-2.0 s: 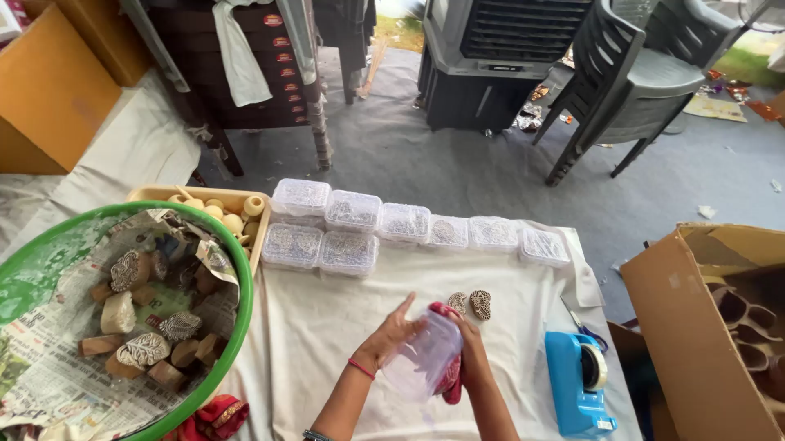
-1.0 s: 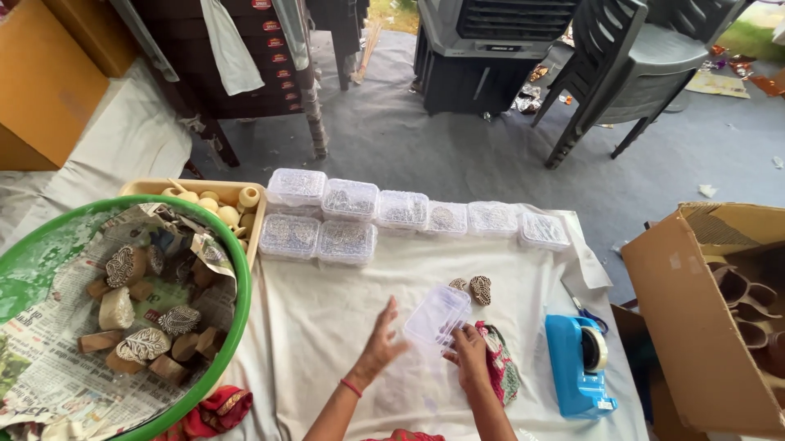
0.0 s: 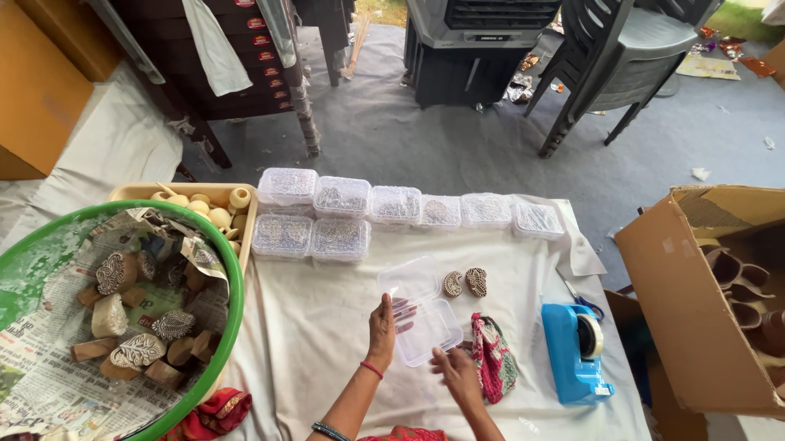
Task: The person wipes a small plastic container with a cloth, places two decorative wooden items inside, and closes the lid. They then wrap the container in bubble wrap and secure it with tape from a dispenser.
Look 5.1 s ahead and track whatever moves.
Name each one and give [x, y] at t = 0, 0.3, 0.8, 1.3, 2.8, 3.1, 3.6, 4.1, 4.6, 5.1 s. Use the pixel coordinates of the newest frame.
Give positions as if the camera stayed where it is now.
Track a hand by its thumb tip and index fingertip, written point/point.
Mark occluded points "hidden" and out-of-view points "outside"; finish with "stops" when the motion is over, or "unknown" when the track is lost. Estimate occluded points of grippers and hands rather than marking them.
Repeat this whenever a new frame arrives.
clear plastic container with hinged lid: [420, 311] [417, 305] [426, 314] [425, 323] [426, 321] [425, 300] [423, 320] [416, 313] [429, 314] [423, 283]
red and green patterned cloth: [492, 358] [483, 354] [461, 315] [443, 321] [422, 317] [414, 332] [443, 307] [445, 334] [451, 332] [429, 317]
left hand: [386, 295]/[405, 301] [387, 288]/[405, 295] [398, 293]/[418, 294] [412, 301]/[418, 316] [411, 293]/[423, 300] [396, 292]/[415, 288] [401, 290]/[417, 288] [389, 282]/[410, 286] [419, 304]/[423, 298] [406, 283]/[420, 288]
right hand: [436, 351]/[436, 355] [474, 370]/[482, 320] [465, 315]/[465, 289] [449, 308]/[451, 284] [427, 306]/[422, 284] [418, 332]/[404, 310] [444, 315]/[440, 296] [439, 324]/[445, 307] [446, 319]/[455, 299] [428, 320]/[430, 292]

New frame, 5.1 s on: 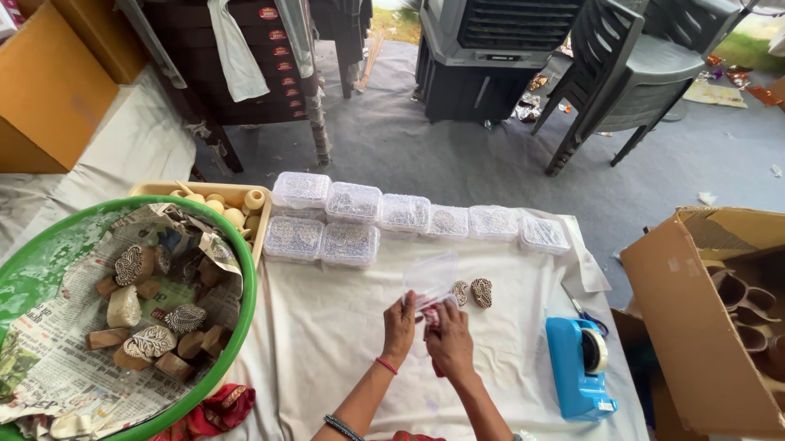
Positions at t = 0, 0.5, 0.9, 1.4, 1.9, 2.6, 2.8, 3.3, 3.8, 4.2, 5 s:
clear plastic container with hinged lid: [428, 294] [436, 281] [423, 282] [435, 291] [448, 298] [407, 297] [417, 311] [429, 304] [442, 309] [444, 300] [453, 299]
red and green patterned cloth: [433, 328] [430, 330] [431, 333] [422, 373] [422, 373] [496, 397] [462, 366] [419, 372] [434, 366] [423, 368] [423, 381]
left hand: [412, 293]/[425, 299] [423, 286]/[421, 293] [406, 290]/[416, 290] [418, 279]/[423, 291] [433, 296]/[429, 305] [383, 284]/[399, 291] [392, 295]/[409, 302] [406, 295]/[422, 299] [420, 308]/[429, 306] [428, 300]/[434, 296] [443, 299]/[442, 305]
right hand: [432, 332]/[435, 304] [427, 312]/[434, 291] [437, 316]/[433, 307] [418, 355]/[403, 334] [420, 345]/[423, 324] [495, 376]/[497, 358] [462, 353]/[469, 329] [421, 355]/[409, 328] [436, 342]/[435, 335] [421, 349]/[416, 323] [422, 353]/[427, 333]

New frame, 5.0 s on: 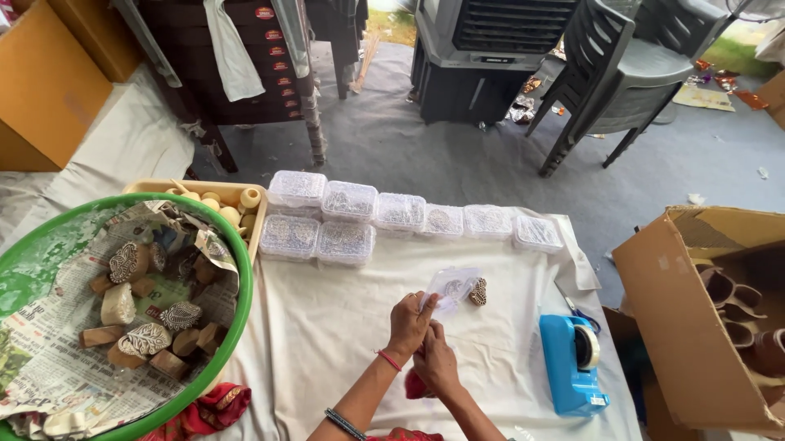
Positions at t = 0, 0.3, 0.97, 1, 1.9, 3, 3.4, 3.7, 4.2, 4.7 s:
clear plastic container with hinged lid: [446, 295] [420, 285] [397, 295] [396, 296] [428, 301] [418, 357] [418, 364] [414, 360] [422, 346] [415, 309]
red and green patterned cloth: [417, 377] [412, 386] [413, 364] [408, 370] [425, 376] [439, 357] [420, 351] [426, 380] [443, 377] [432, 370]
left hand: [436, 295]/[436, 301] [407, 281]/[417, 280] [368, 296]/[388, 290] [366, 296]/[386, 290] [414, 308]/[420, 308] [405, 316]/[426, 323] [411, 315]/[421, 337] [401, 313]/[417, 336] [428, 321]/[426, 329] [399, 300]/[419, 301]
right hand: [416, 349]/[421, 329] [412, 368]/[409, 345] [422, 360]/[426, 330] [417, 364]/[421, 334] [420, 346]/[426, 331] [439, 324]/[439, 314] [417, 319]/[418, 306] [420, 354]/[409, 341] [445, 349]/[446, 343] [425, 334]/[426, 322]

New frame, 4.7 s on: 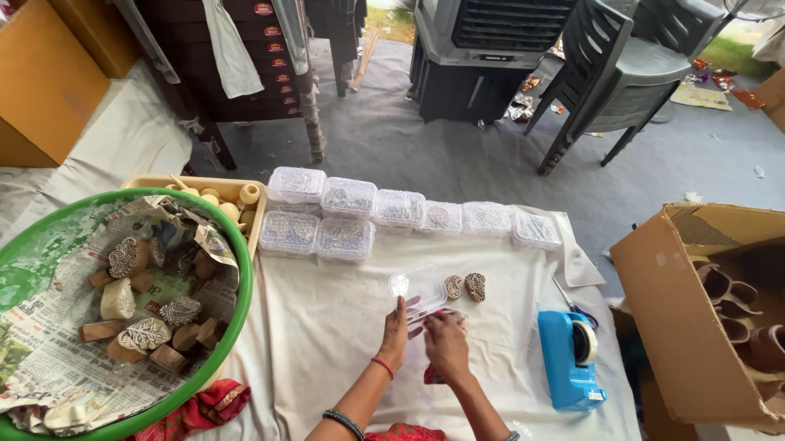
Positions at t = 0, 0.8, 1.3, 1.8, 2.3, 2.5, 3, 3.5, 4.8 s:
clear plastic container with hinged lid: [417, 306] [422, 288] [419, 288] [426, 295] [440, 293] [443, 295] [431, 289] [402, 283] [461, 328]
red and green patterned cloth: [433, 367] [421, 354] [431, 344] [416, 371] [442, 323] [432, 344] [409, 379] [442, 370] [451, 361]
left hand: [400, 297]/[421, 298] [402, 288]/[419, 285] [401, 288]/[417, 283] [404, 285]/[421, 284] [419, 283]/[432, 289] [426, 286]/[436, 290] [410, 280]/[424, 279] [368, 274]/[391, 270] [440, 292]/[447, 285]
right hand: [426, 331]/[427, 320] [425, 332]/[425, 305] [434, 320]/[437, 294] [409, 350]/[402, 323] [442, 353]/[435, 313] [433, 355]/[431, 323] [411, 352]/[403, 328] [454, 370]/[442, 353] [450, 322]/[428, 325]

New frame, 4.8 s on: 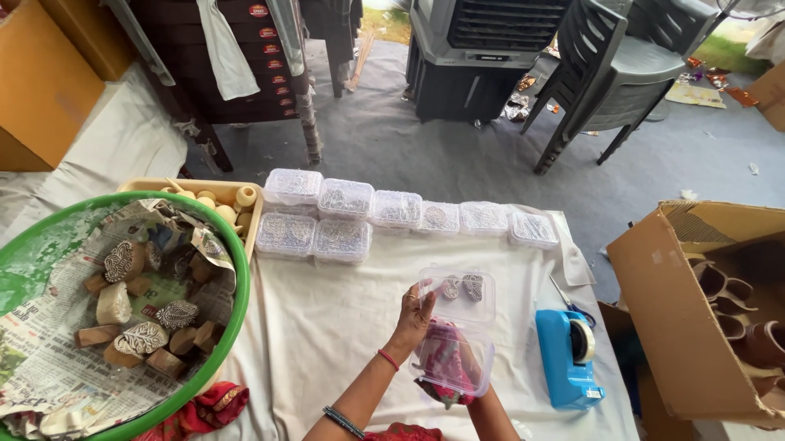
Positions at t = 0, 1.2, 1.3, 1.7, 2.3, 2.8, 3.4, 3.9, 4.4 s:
clear plastic container with hinged lid: [456, 328] [435, 326] [441, 321] [428, 322] [431, 312] [417, 346] [423, 348] [430, 359] [425, 327]
red and green patterned cloth: [446, 361] [453, 343] [436, 343] [434, 339] [416, 349] [443, 356] [467, 347] [439, 342] [505, 352]
left hand: [435, 293]/[442, 285] [414, 305]/[433, 308] [427, 308]/[434, 327] [423, 309]/[431, 305] [409, 301]/[425, 302] [414, 306]/[426, 317] [403, 310]/[415, 327] [419, 321]/[415, 344] [397, 292]/[403, 300]
right hand: [445, 322]/[423, 326] [462, 314]/[466, 304] [433, 322]/[437, 310] [434, 310]/[433, 293] [420, 343]/[415, 325] [448, 338]/[451, 315] [475, 329]/[472, 319] [442, 332]/[434, 327] [494, 346]/[505, 334]

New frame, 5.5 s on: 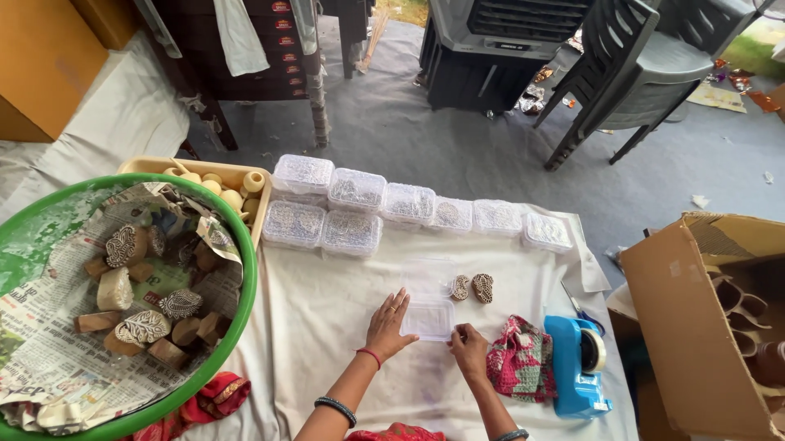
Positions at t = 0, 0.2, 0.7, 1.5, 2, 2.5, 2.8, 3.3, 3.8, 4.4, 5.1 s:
lighter carved wooden block: [460, 287] [460, 287] [459, 286] [418, 314] stops
darker carved wooden block: [483, 288] [483, 288] [483, 288] [483, 288] [483, 288] [480, 285] [482, 286] [440, 311] stops
left hand: [417, 338]/[407, 295] [418, 339]/[406, 293] [418, 339]/[406, 294] [419, 336]/[407, 293] [419, 338]/[409, 292] [421, 335]/[412, 290] [422, 334]/[412, 289] [421, 335]/[412, 289] [423, 335]/[413, 290] [419, 325]/[397, 285] [414, 337]/[415, 313]
right hand: [454, 329]/[454, 329] [461, 319]/[467, 318] [450, 294]/[465, 279] [412, 326]/[423, 311] [434, 315]/[440, 309] [472, 295]/[493, 280] [473, 294]/[494, 281] [432, 322]/[446, 310] [456, 297]/[465, 293] [466, 289]/[460, 287] [454, 319]/[460, 301]

